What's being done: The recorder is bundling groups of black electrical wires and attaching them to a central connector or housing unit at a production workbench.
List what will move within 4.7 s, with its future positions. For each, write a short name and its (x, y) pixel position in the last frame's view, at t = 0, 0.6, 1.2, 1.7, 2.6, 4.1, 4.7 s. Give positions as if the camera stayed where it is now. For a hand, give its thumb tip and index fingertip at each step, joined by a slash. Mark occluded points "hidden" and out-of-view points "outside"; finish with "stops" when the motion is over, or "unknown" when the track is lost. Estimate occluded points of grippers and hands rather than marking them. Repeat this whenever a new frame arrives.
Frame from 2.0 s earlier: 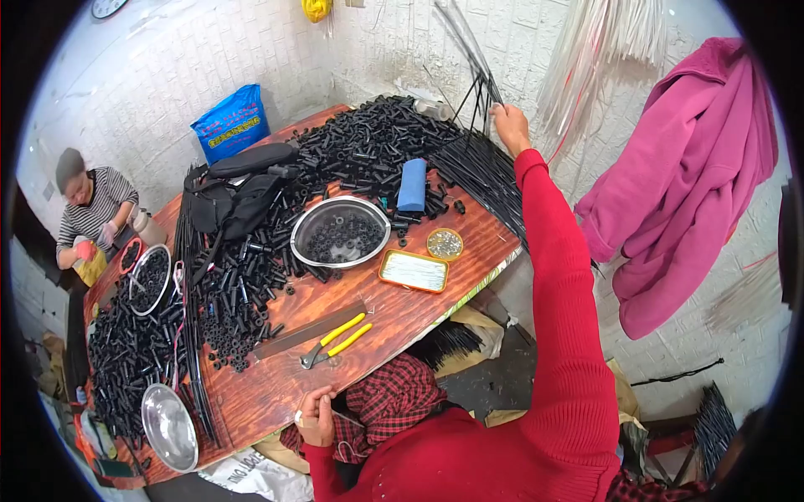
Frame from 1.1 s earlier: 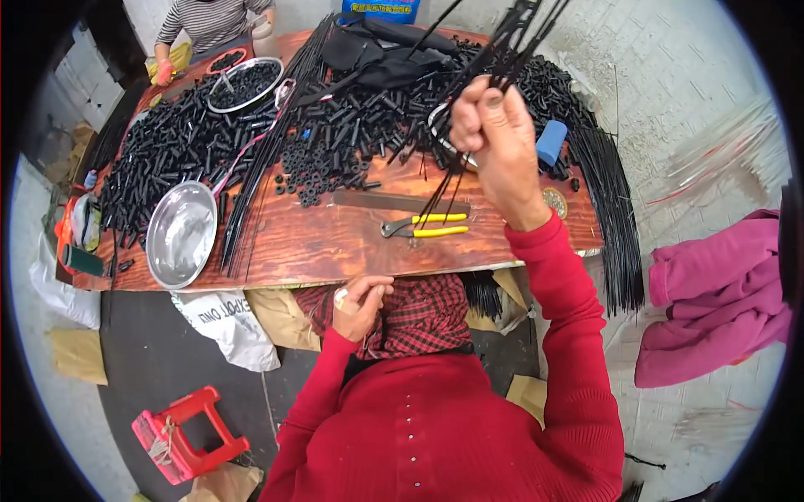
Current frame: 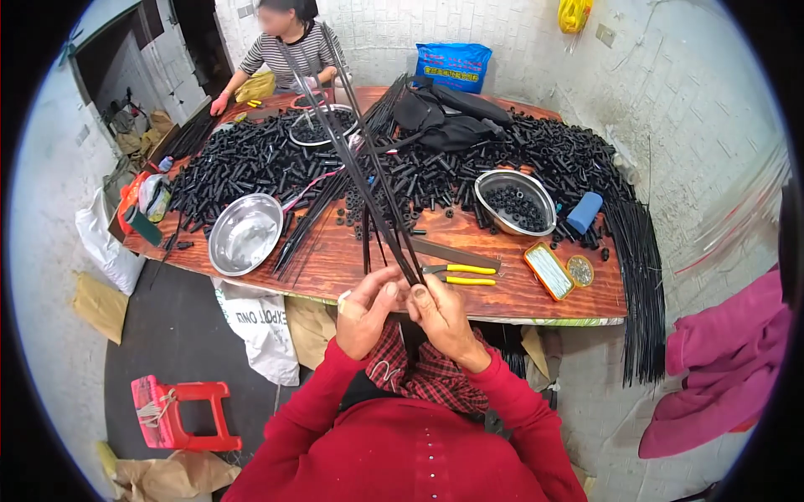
bundle of thin black rods: (383, 213) (369, 223) (374, 232) (358, 227) (367, 222) (406, 224) (403, 224)
left hand: (392, 288)/(397, 269) (381, 256)/(395, 246) (385, 261)/(389, 252) (381, 253)/(386, 248) (369, 235)/(380, 226) (407, 240)/(411, 236) (412, 237)/(421, 232)
right hand: (417, 287)/(404, 286) (402, 287)/(393, 288) (404, 282)/(397, 285) (426, 270)/(421, 272) (428, 270)/(420, 272) (422, 277)/(418, 276) (496, 279)/(494, 274)

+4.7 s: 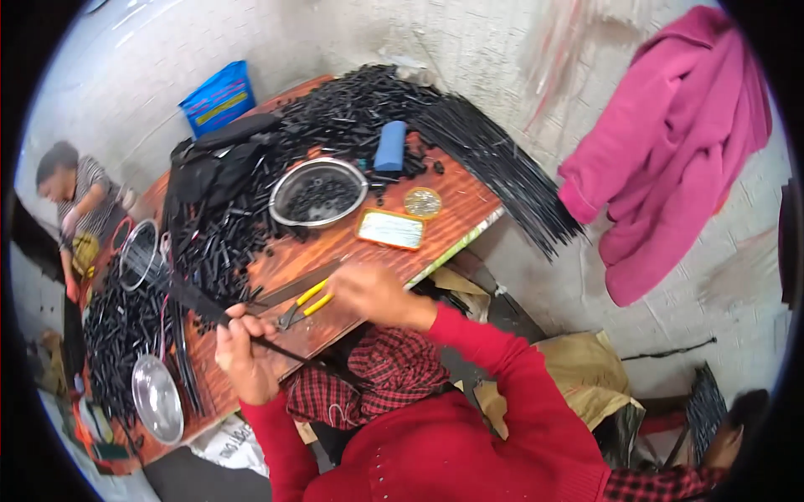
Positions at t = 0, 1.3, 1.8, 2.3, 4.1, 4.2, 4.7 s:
bundle of thin black rods: (220, 316) (218, 341) (201, 368) (207, 363) (297, 304) (301, 313) (259, 323)
yellow-handled pliers: (304, 304) (304, 304) (300, 310) (354, 290) (383, 262) stops
left hand: (233, 322)/(239, 308) (236, 345)/(244, 327) (225, 372)/(226, 355) (236, 367)/(236, 350) (284, 361)/(269, 330) (274, 355)/(242, 317) (246, 301)/(253, 277)
right hand: (335, 289)/(334, 284) (374, 346)/(372, 346) (333, 319)/(322, 308) (384, 294)/(374, 272) (349, 344)/(349, 357) (349, 347)/(349, 361) (296, 347)/(290, 358)

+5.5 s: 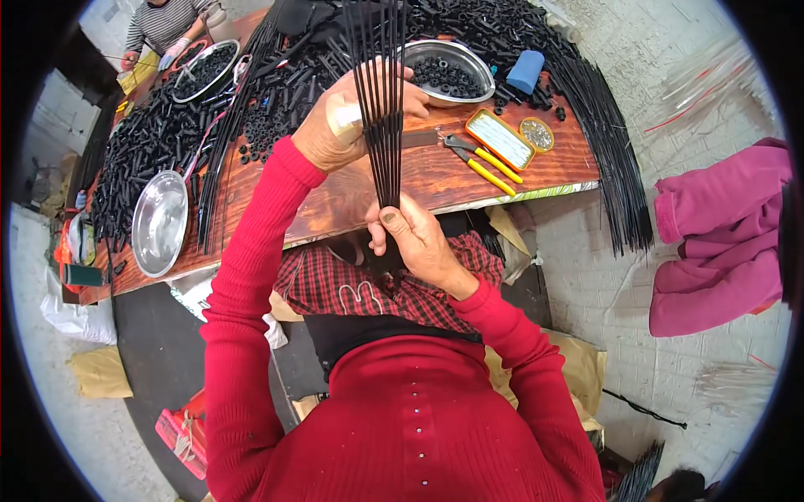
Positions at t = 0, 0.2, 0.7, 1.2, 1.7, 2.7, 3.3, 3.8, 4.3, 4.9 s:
bundle of thin black rods: (384, 144) (375, 158) (353, 173) (352, 191) (361, 216) (361, 187) (358, 182) (356, 185) (356, 179) (352, 174)
left hand: (402, 126)/(417, 108) (387, 139)/(399, 127) (368, 142)/(378, 132) (361, 192)/(383, 176) (376, 232)/(390, 190) (380, 236)/(386, 187) (346, 191)/(361, 163) (353, 198)/(367, 164) (356, 194)/(369, 169) (346, 191)/(357, 174)
right hand: (382, 211)/(370, 218) (373, 214)/(363, 220) (381, 242)/(373, 243) (375, 258)/(371, 258) (377, 251)/(377, 244) (343, 215)/(354, 200) (345, 217)/(358, 195) (348, 221)/(352, 188) (341, 225)/(342, 193) (362, 223)/(362, 201)

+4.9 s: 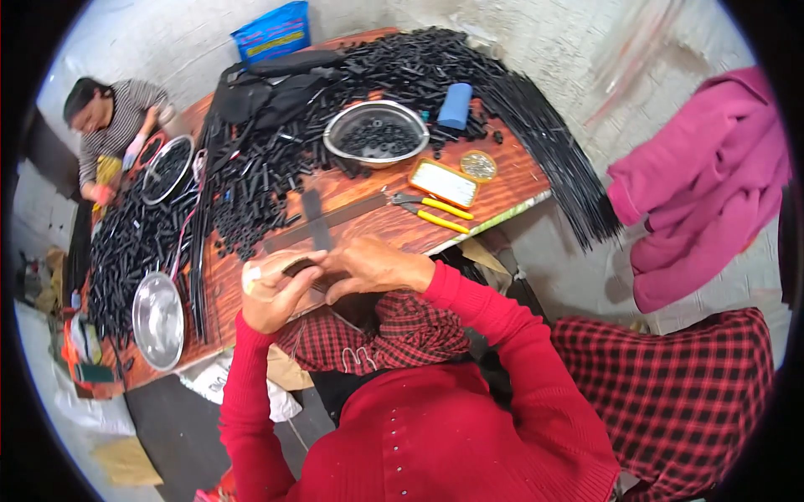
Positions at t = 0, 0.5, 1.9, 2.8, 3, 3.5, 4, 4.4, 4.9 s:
bundle of thin black rods: (314, 257) (323, 258) (317, 272) (322, 272) (322, 272) (320, 270) (322, 257) (317, 244) (325, 238)
thin silver wire: hidden hidden (338, 247) (332, 254) (326, 256) (316, 254) (299, 279) (302, 286) (290, 271)
left hand: (313, 273)/(318, 256) (316, 271)/(322, 255) (326, 267)/(329, 249) (337, 270)/(339, 254) (338, 273)/(340, 255) (338, 269)/(339, 251) (365, 290)/(361, 262) (357, 286)/(355, 251) (355, 280)/(345, 248)
right hand: (335, 294)/(332, 273) (443, 180)/(446, 180) (370, 244)/(335, 241) (364, 250)/(344, 243) (357, 247)/(342, 243) (335, 260)/(316, 242) (313, 280)/(304, 269) (312, 293)/(302, 276) (316, 277)/(294, 254)

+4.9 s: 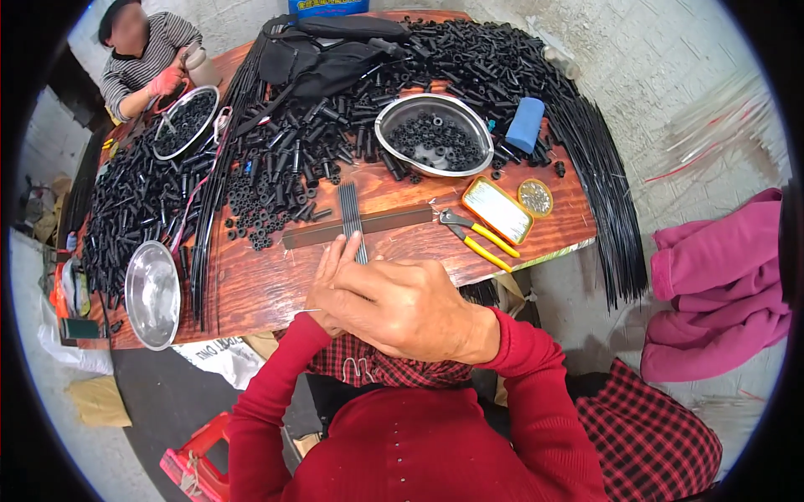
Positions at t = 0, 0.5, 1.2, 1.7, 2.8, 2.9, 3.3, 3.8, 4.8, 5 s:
bundle of thin black rods: (359, 255) (351, 232) (357, 281) (353, 283) (357, 276) stops
thin silver wire: (320, 310) (324, 308) (324, 315) (358, 322) (394, 327) (402, 328) (403, 329) (400, 327) (406, 334) (407, 335)
left hand: (379, 297)/(375, 259) (380, 302)/(371, 255) (378, 315)/(374, 257) (377, 317)/(369, 259) (372, 310)/(371, 259) (369, 310)/(371, 259) (366, 310)/(371, 259) (379, 316)/(372, 260) (373, 325)/(371, 256) (372, 325)/(370, 257)
right hand: (350, 320)/(328, 293) (359, 327)/(361, 275) (496, 209)/(500, 207) (508, 203)/(510, 201) (373, 184)/(362, 180) (374, 185)/(362, 182) (371, 185)/(359, 182) (365, 179)/(354, 176) (360, 183)/(350, 179) (359, 182)/(345, 179)

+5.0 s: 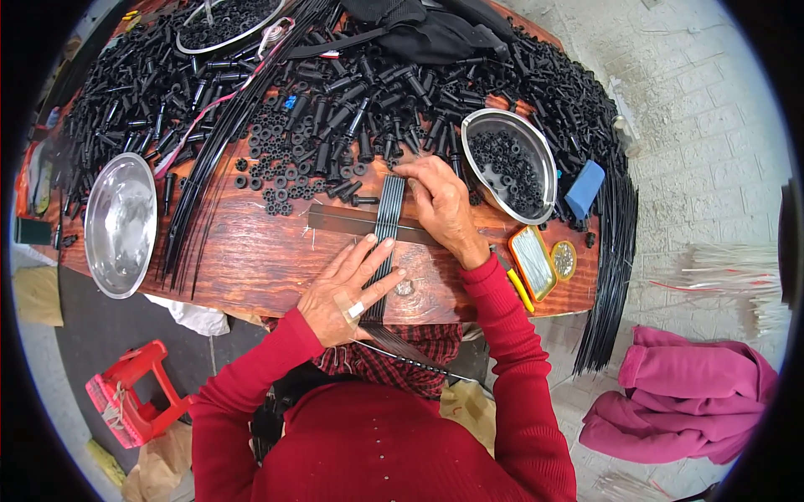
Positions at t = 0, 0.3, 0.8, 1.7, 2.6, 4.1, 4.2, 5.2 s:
bundle of thin black rods: (379, 282) (379, 283) (367, 350) (379, 341) (376, 333) (365, 329) (366, 327) (372, 337)
thin silver wire: (416, 363) (418, 356) (363, 454) (364, 435) (352, 422) (333, 421) (332, 421) (359, 433)
thin silver wire: (394, 174) (393, 177) (399, 225) stops
left hand: (374, 335)/(405, 271) (376, 332)/(405, 272) (381, 369)/(399, 319) (373, 346)/(403, 311) (371, 348)/(399, 316) (374, 362)/(389, 320) stops
right hand: (417, 179)/(405, 170) (420, 183)/(402, 165) (466, 237)/(456, 227) (378, 393)/(357, 385) (366, 393)/(354, 380) (478, 259)/(483, 236) (494, 258)/(498, 240) (476, 235)/(467, 223)

